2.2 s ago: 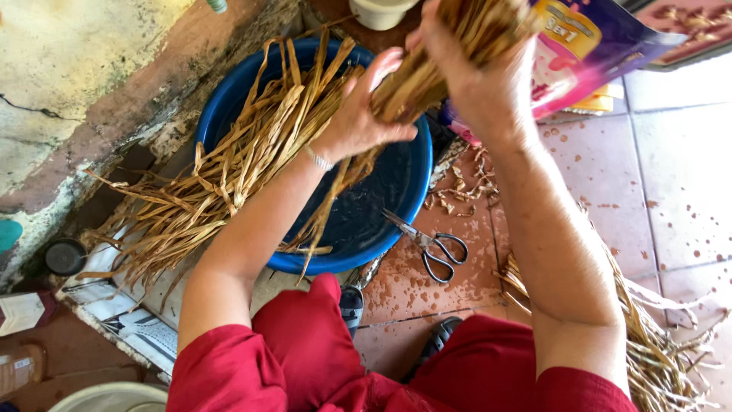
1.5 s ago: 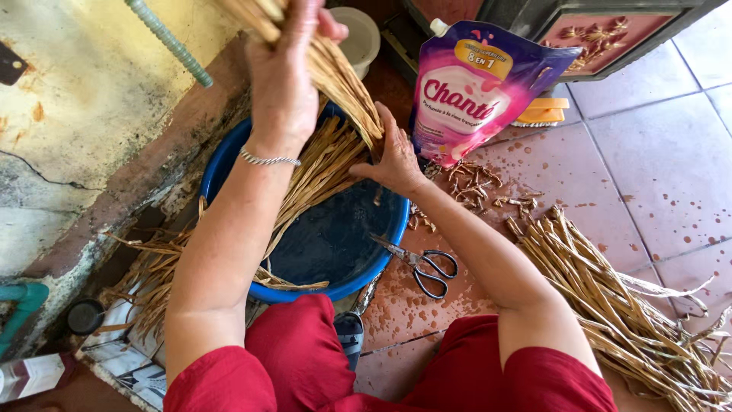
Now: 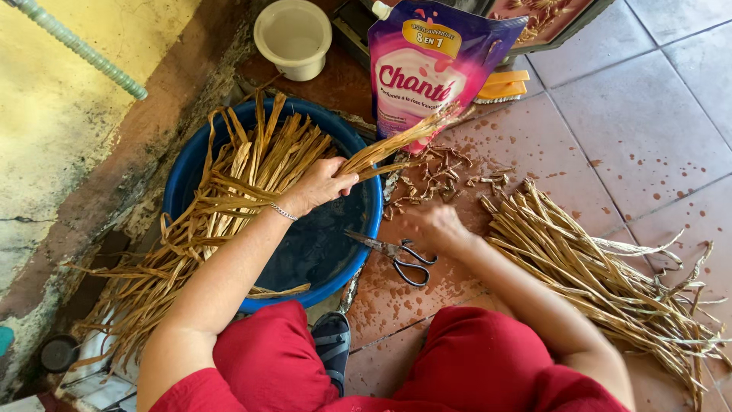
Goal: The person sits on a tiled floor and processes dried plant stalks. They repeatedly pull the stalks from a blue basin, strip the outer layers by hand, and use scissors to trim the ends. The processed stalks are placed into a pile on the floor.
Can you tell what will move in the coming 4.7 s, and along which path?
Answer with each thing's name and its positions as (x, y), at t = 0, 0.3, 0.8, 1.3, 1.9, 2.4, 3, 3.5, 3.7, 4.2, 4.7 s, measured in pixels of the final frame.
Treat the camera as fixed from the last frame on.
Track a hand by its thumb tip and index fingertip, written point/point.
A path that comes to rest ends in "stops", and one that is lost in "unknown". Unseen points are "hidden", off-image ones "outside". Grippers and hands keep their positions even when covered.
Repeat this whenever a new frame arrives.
black-handled metal scissors: (391, 251) (388, 251) (393, 251) (424, 225) (418, 230) (417, 223) (417, 228) (440, 214) (440, 213) (448, 213) (452, 216)
bunch of long dried stalks with ragged tips: (349, 168) (342, 170) (339, 156) (342, 163) (340, 166) (344, 172) (344, 175) (345, 176) (344, 180) (348, 180) (351, 178)
left hand: (359, 177)/(358, 179) (352, 174)/(352, 170) (346, 168)/(343, 168) (351, 173)/(348, 171) (347, 168)/(351, 175) (350, 177)/(349, 182) (353, 181)/(353, 184) (350, 183)/(352, 186) (350, 187)/(350, 191) (354, 191)/(353, 194) (355, 182)/(355, 190)
right hand: (407, 230)/(400, 224) (404, 266)/(398, 247) (403, 262)/(402, 241) (423, 237)/(417, 214) (412, 239)/(408, 230) (423, 232)/(405, 223) (416, 238)/(405, 234) (439, 226)/(427, 210) (442, 223)/(427, 208) (443, 228)/(439, 207) (446, 228)/(437, 219)

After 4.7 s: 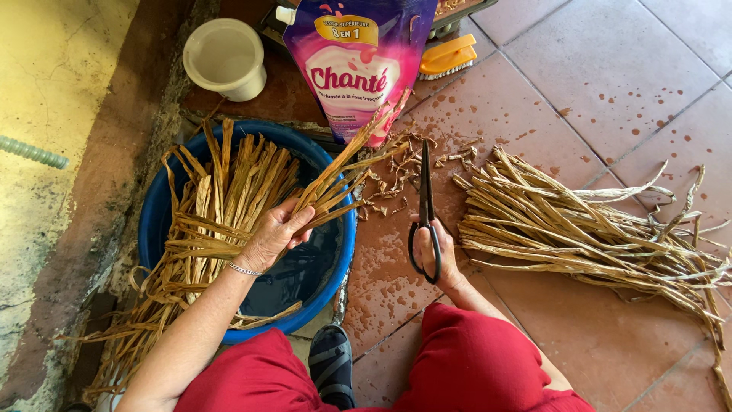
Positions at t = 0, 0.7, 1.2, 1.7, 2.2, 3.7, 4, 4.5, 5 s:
black-handled metal scissors: (426, 215) (427, 215) (419, 215) (419, 216) (415, 219) (377, 247) (370, 249) (383, 248) (383, 248)
bunch of long dried stalks with ragged tips: (307, 206) (307, 208) (314, 215) (314, 215) (314, 220) (297, 195) (302, 196) (389, 209) (601, 228)
left hand: (310, 210)/(316, 215) (308, 210)/(316, 220) (315, 219)/(325, 218) (315, 220)/(324, 215) (318, 224)/(327, 218) (306, 208)/(310, 203) (312, 205)/(314, 201) (381, 235)/(381, 200) (336, 242)/(333, 209)
right hand: (423, 229)/(414, 218) (425, 223)/(415, 217) (413, 232)/(418, 203) (411, 235)/(421, 205) (408, 236)/(416, 212) (386, 261)/(383, 238) (393, 268)/(381, 239) (340, 241)/(337, 218) (639, 229)/(625, 232)

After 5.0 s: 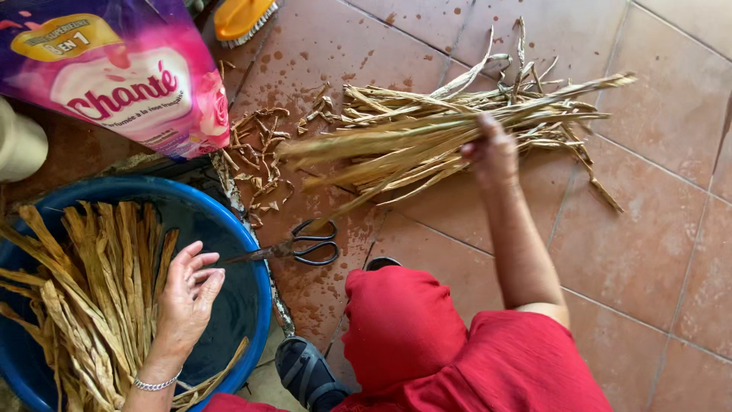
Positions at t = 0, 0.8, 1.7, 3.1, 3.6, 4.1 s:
bunch of long dried stalks with ragged tips: (457, 128) (478, 131) hidden hidden hidden hidden
small bunch of flat tan stalks: hidden hidden hidden (190, 279) (170, 296) (189, 262)
left hand: (223, 276)/(201, 244) (189, 287)/(176, 268) (235, 306)/(218, 292) (182, 297)/(179, 289) (163, 284)/(181, 282) (179, 292)/(190, 295)
right hand: (485, 115)/(477, 122) (506, 129)/(527, 146) (216, 336)/(218, 321) (179, 244)/(189, 259) (148, 277)/(142, 293) (187, 165)/(178, 182)

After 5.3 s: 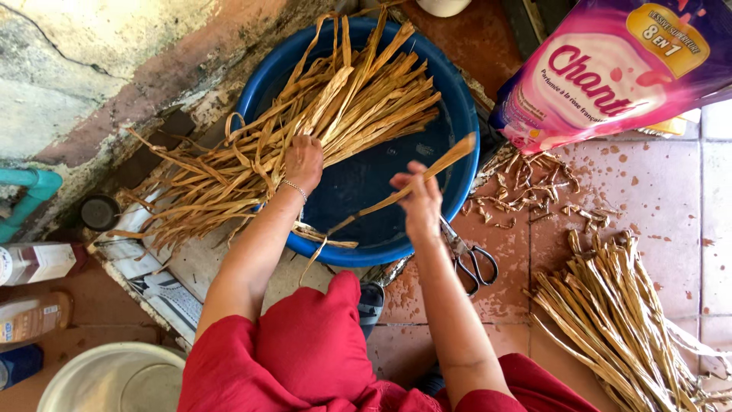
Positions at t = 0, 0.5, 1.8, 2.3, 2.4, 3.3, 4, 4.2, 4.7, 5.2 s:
small bunch of flat tan stalks: (395, 197) (388, 216) (407, 200) (407, 208) (417, 203) (445, 201) (412, 209) (416, 203) (416, 208) (444, 201)
left hand: (314, 151)/(313, 145) (346, 207)/(347, 199) (394, 204)/(392, 211) (412, 181)/(409, 181) (421, 191)/(415, 194) (329, 198)/(336, 195) (364, 176)/(367, 172) (388, 197)/(389, 186) (417, 184)/(415, 187) (419, 207)/(413, 216)
right hand: (419, 173)/(413, 164) (385, 203)/(385, 194) (439, 165)/(429, 153) (425, 173)/(416, 164) (455, 172)/(440, 168) (535, 175)/(522, 170) (431, 169)/(428, 161) (435, 163)/(432, 160) (431, 167)/(420, 167) (526, 161)/(509, 166)

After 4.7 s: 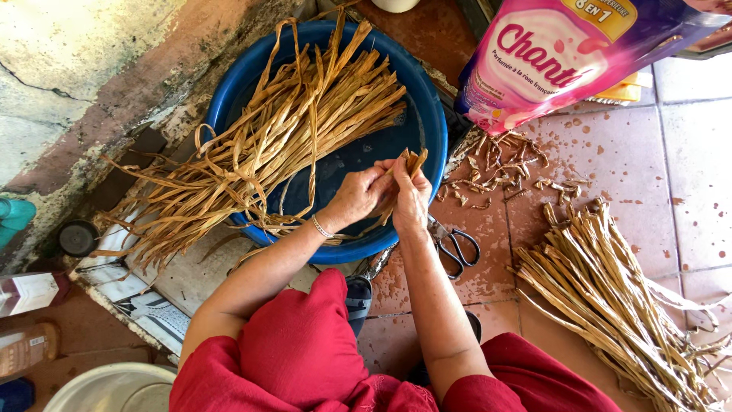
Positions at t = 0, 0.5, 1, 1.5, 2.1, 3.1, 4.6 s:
small bunch of flat tan stalks: (391, 200) (417, 191) (456, 181) (411, 199) (393, 207) (382, 208) (474, 159)
left hand: (389, 177)/(388, 181) (393, 199)/(389, 208) (346, 203)/(341, 214) (320, 174)/(317, 170) (353, 194)/(357, 181) (396, 178)/(393, 188) (326, 198)/(325, 204)
right hand: (400, 159)/(390, 161) (489, 144)/(475, 150) (571, 149)/(569, 149) (456, 145)/(445, 150) (411, 156)/(409, 151) (409, 161)/(398, 161) (604, 128)/(595, 126)

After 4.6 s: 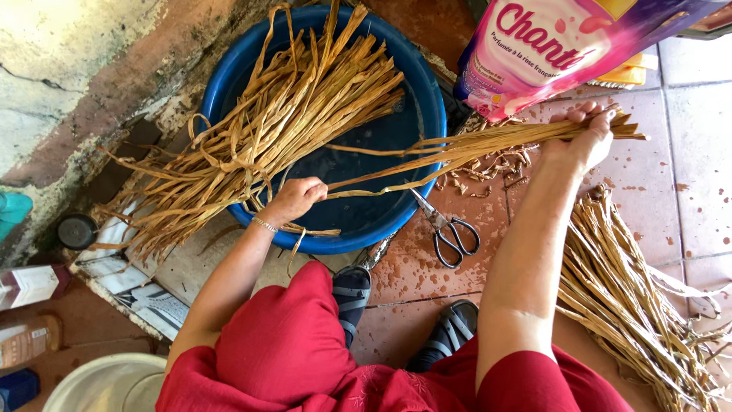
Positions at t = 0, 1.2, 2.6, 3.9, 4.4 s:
small bunch of flat tan stalks: (475, 147) (366, 155) (351, 208) (353, 208) (376, 200)
left hand: (324, 188)/(323, 195) (337, 173)/(337, 178) (336, 223)/(332, 231) (320, 139)/(320, 138) (352, 194)/(357, 188)
right hand: (609, 113)/(600, 111) (473, 78)/(448, 101) (380, 158)/(373, 165) (384, 156)/(375, 155) (411, 145)/(418, 143)

